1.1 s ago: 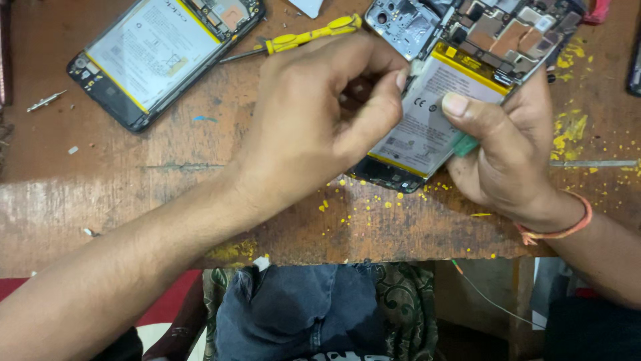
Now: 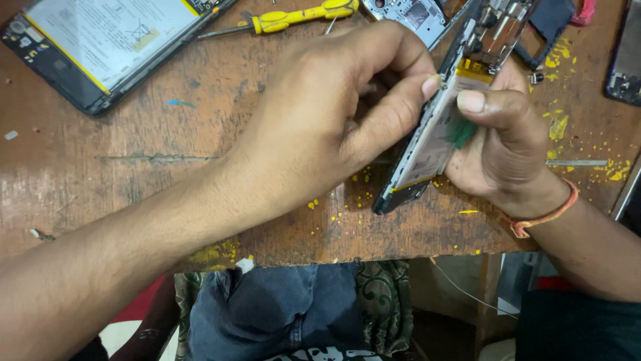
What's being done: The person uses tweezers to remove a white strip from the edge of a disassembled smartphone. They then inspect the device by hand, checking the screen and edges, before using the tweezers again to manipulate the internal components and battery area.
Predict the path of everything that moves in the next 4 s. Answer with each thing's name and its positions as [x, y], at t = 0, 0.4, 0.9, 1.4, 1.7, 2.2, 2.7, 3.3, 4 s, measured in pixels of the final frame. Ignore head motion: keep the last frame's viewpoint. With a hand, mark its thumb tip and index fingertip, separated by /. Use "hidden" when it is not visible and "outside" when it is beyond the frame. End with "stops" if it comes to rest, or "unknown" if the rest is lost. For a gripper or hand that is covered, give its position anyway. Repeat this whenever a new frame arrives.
disassembled smartphone with green battery tab: [451, 110] [439, 114] [448, 119] [446, 129] [445, 127] [447, 131] [449, 131] [452, 126] [471, 93]
small white strip: [442, 82] [436, 93] [439, 107] [431, 117] [429, 116] [427, 120] [428, 120] [407, 101] hidden
metal tweezers: [330, 27] [318, 35] [313, 42] [307, 56] [307, 54] [310, 59] [309, 58] [321, 36] hidden
left hand: [420, 91]/[409, 91] [424, 96]/[408, 94] [427, 111]/[413, 107] [419, 118]/[408, 123] [420, 113]/[408, 125] [420, 117]/[410, 127] [421, 119]/[414, 122] [396, 112]/[388, 107] [379, 70]/[356, 60]
right hand: [467, 97]/[438, 77] [466, 104]/[430, 87] [477, 109]/[443, 93] [474, 118]/[434, 88] [474, 117]/[429, 85] [474, 121]/[430, 85] [477, 121]/[434, 85] [481, 124]/[440, 80] [514, 76]/[483, 74]

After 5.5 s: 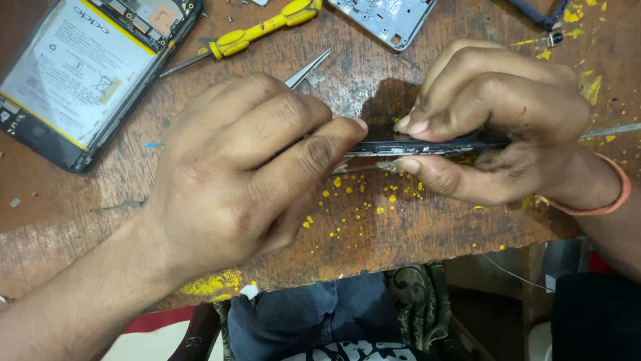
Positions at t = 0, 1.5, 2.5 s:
disassembled smartphone with green battery tab: [401, 148] [386, 145] [391, 148]
right hand: [410, 168]/[438, 140] [409, 176]/[418, 163] [411, 179]/[422, 160]

